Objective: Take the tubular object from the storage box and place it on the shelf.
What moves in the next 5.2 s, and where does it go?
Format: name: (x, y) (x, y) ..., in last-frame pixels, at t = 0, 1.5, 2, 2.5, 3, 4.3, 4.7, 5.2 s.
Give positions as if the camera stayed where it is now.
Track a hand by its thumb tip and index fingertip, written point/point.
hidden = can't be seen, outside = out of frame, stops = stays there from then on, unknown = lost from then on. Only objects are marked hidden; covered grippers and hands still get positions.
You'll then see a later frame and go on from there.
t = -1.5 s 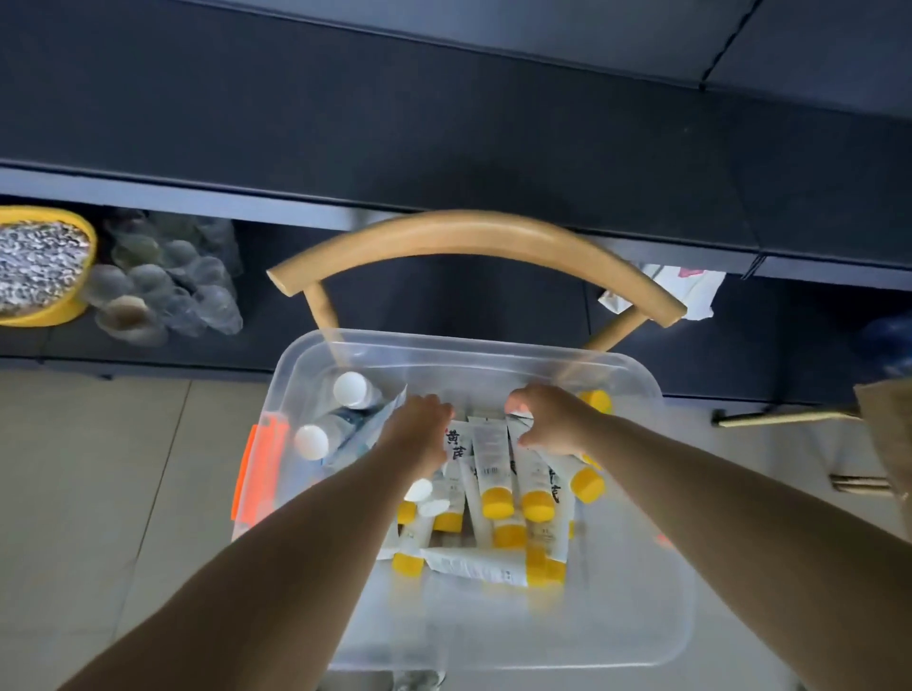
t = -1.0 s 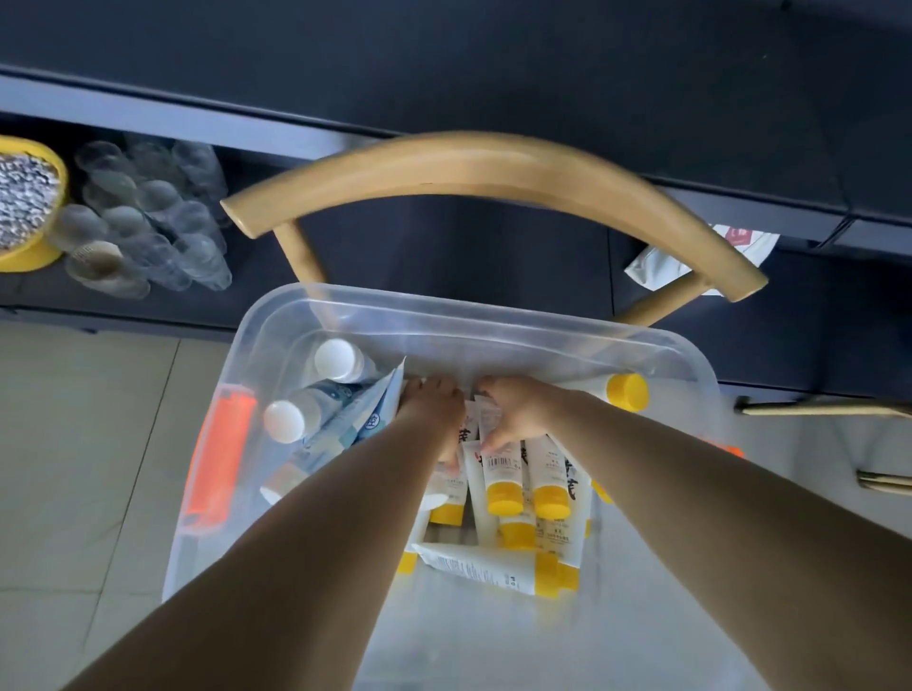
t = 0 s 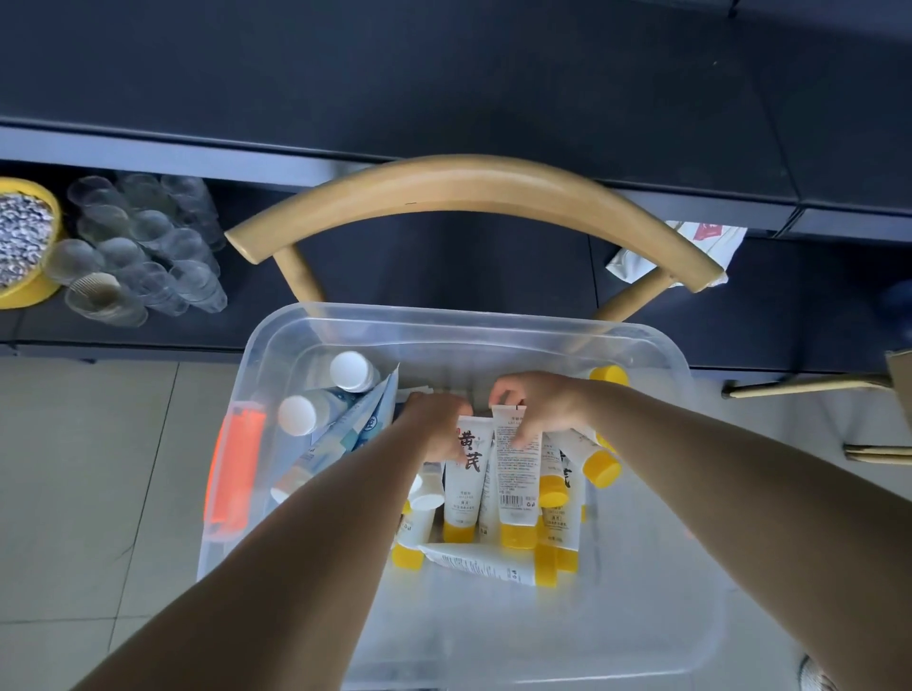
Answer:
white tube with yellow cap: (517, 476) hidden hidden hidden outside hidden hidden hidden

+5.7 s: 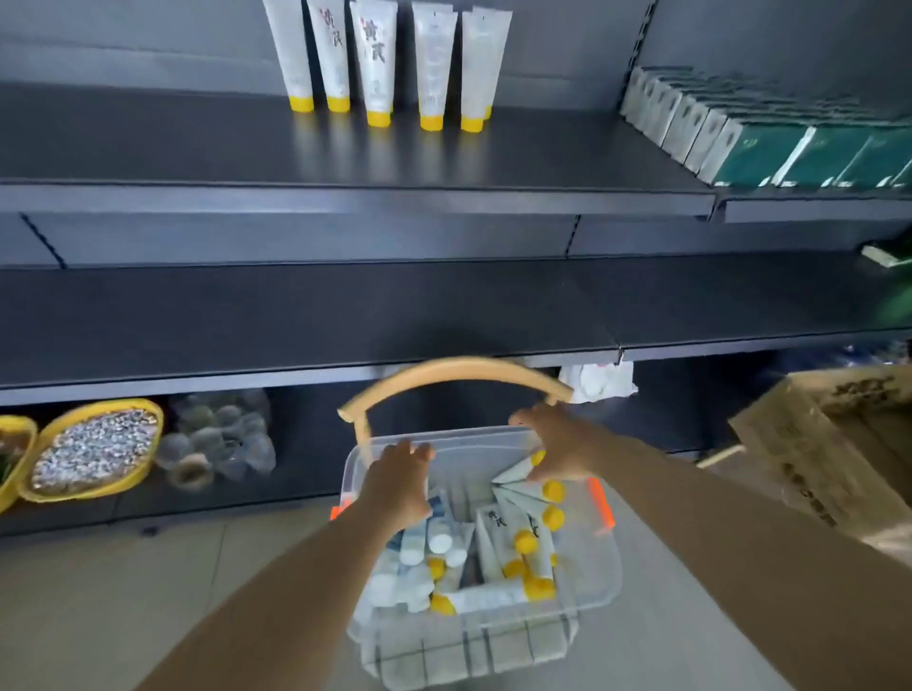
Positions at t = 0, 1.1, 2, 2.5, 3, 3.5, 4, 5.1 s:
white tube with yellow cap: hidden (450, 582) (453, 574) (454, 564) (469, 534) (407, 426) (243, 154) (268, 37)
white tube with yellow cap: hidden (489, 557) (488, 554) (487, 550) (492, 503) (487, 409) (406, 159) (315, 18)
left hand: (425, 504)/(429, 450) (463, 530)/(463, 506) (462, 543)/(462, 525) (456, 546)/(463, 530) (465, 516)/(465, 512) (408, 404)/(408, 402) (258, 125)/(266, 138) (268, 16)/(274, 9)
right hand: (525, 480)/(510, 412) (473, 528)/(468, 514) (477, 526)/(473, 520) (492, 526)/(478, 519) (511, 479)/(493, 476) (512, 378)/(491, 373) (464, 125)/(431, 118) (352, 5)/outside

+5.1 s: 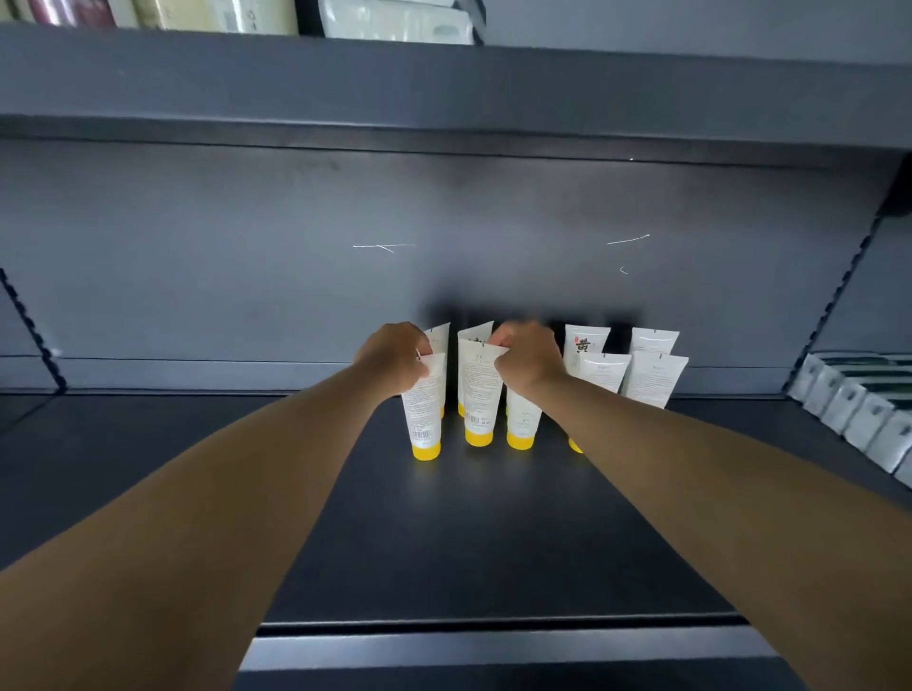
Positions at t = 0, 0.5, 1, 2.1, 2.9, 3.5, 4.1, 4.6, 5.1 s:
white tube with yellow cap: (423, 406) (430, 391) (428, 392) (443, 487) hidden hidden hidden hidden hidden
white tube with yellow cap: (482, 395) (476, 395) (476, 398) (507, 487) hidden hidden hidden hidden hidden
left hand: (420, 366)/(424, 352) (427, 357)/(433, 344) (427, 360)/(430, 332) outside outside outside outside outside outside
right hand: (515, 359)/(491, 345) (506, 365)/(487, 347) (504, 356)/(486, 339) outside outside outside outside outside outside

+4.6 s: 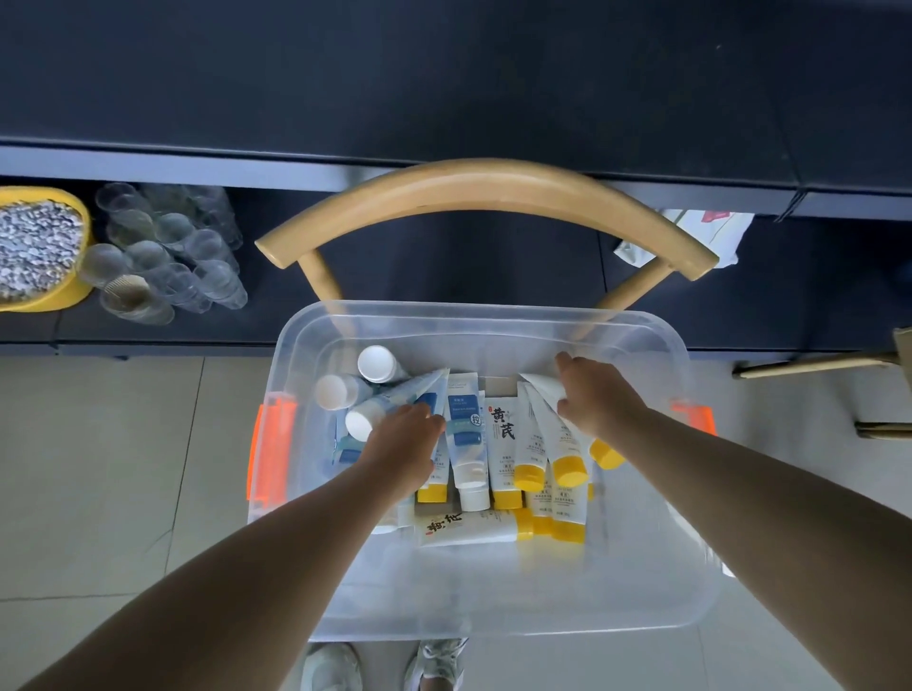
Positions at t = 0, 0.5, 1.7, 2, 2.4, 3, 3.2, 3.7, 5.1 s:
white tube with yellow cap: (529, 446) (529, 446) (529, 446) (532, 455) (533, 459) (523, 450) (517, 450) (453, 415) hidden
white tube with yellow cap: hidden hidden (617, 455) (616, 456) (617, 459) (617, 455) (608, 448) (639, 463) hidden
left hand: (433, 453)/(443, 415) (431, 453)/(441, 415) (537, 424)/(525, 386) (540, 447)/(530, 380) (539, 457)/(522, 380) (520, 442)/(509, 394) (505, 435)/(506, 417) (448, 392)/(450, 365) unknown
right hand: (561, 396)/(559, 369) (537, 411)/(549, 376) (557, 435)/(565, 376) (557, 434)/(565, 375) (560, 434)/(568, 377) (564, 440)/(567, 379) (575, 436)/(575, 381) (636, 423)/(641, 407) unknown

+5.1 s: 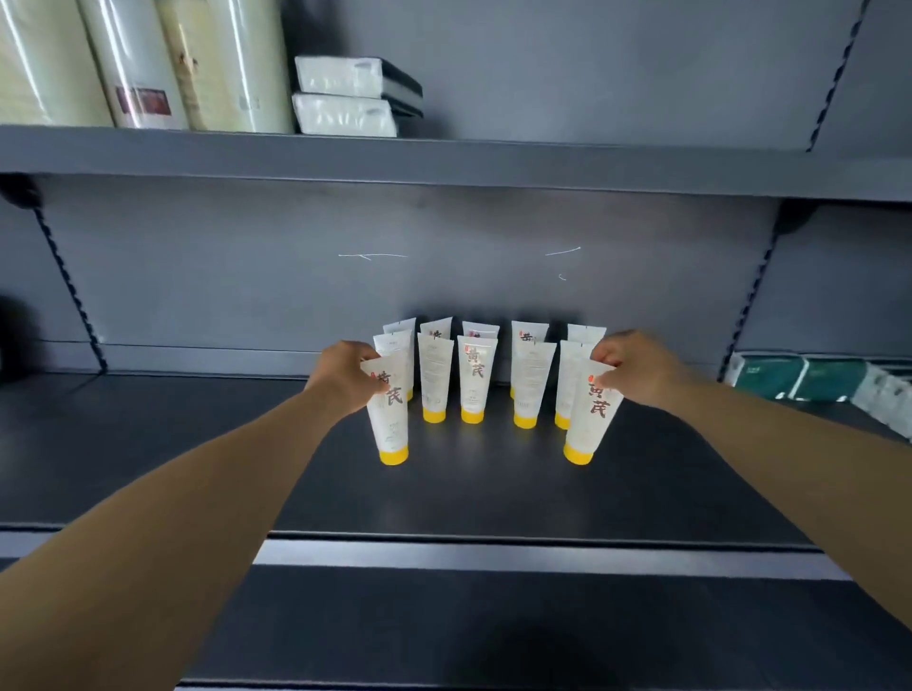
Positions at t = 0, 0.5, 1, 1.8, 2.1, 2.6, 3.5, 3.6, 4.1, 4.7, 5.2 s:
white tube with yellow cap: (388, 410) (390, 401) (386, 397) (386, 398) (385, 397) (387, 387) stops
left hand: (384, 384)/(381, 366) (391, 374)/(384, 354) (387, 372)/(380, 351) (385, 372)/(381, 353) (386, 366)/(384, 350) (403, 398)/(399, 376) outside outside outside outside outside
right hand: (597, 382)/(592, 365) (580, 379)/(577, 363) (578, 377)/(573, 365) (577, 380)/(575, 365) (581, 375)/(579, 358) (594, 413)/(588, 383) outside outside outside outside outside

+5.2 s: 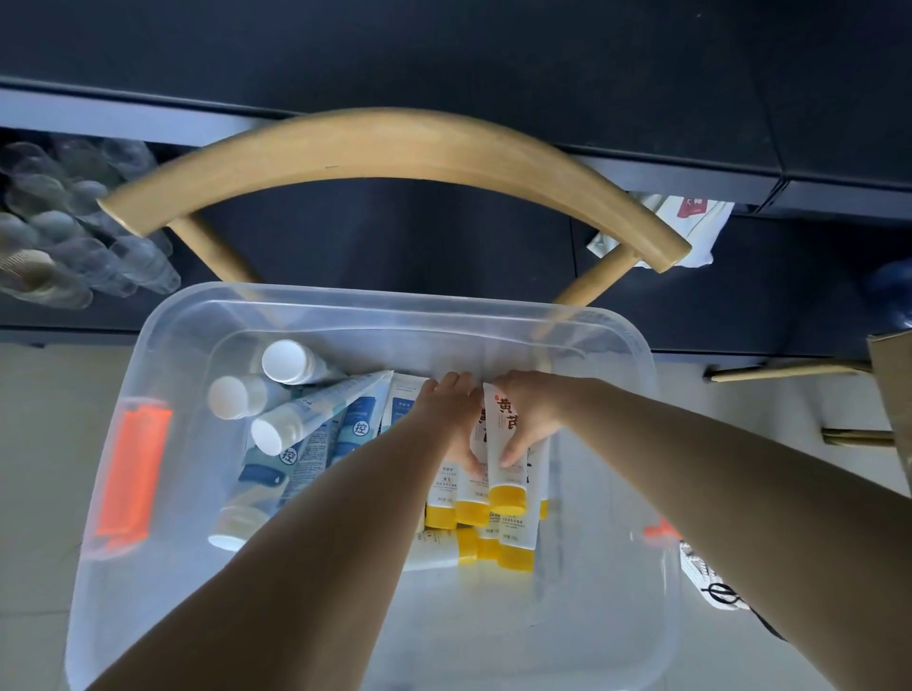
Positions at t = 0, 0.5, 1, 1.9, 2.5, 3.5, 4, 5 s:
white tube with yellow cap: (506, 449) (506, 453) (515, 480) hidden hidden hidden hidden hidden
left hand: (486, 470)/(484, 383) (483, 475)/(474, 391) (456, 459)/(453, 428) unknown
right hand: (498, 468)/(488, 403) (503, 472)/(494, 392) (520, 447)/(520, 433) unknown

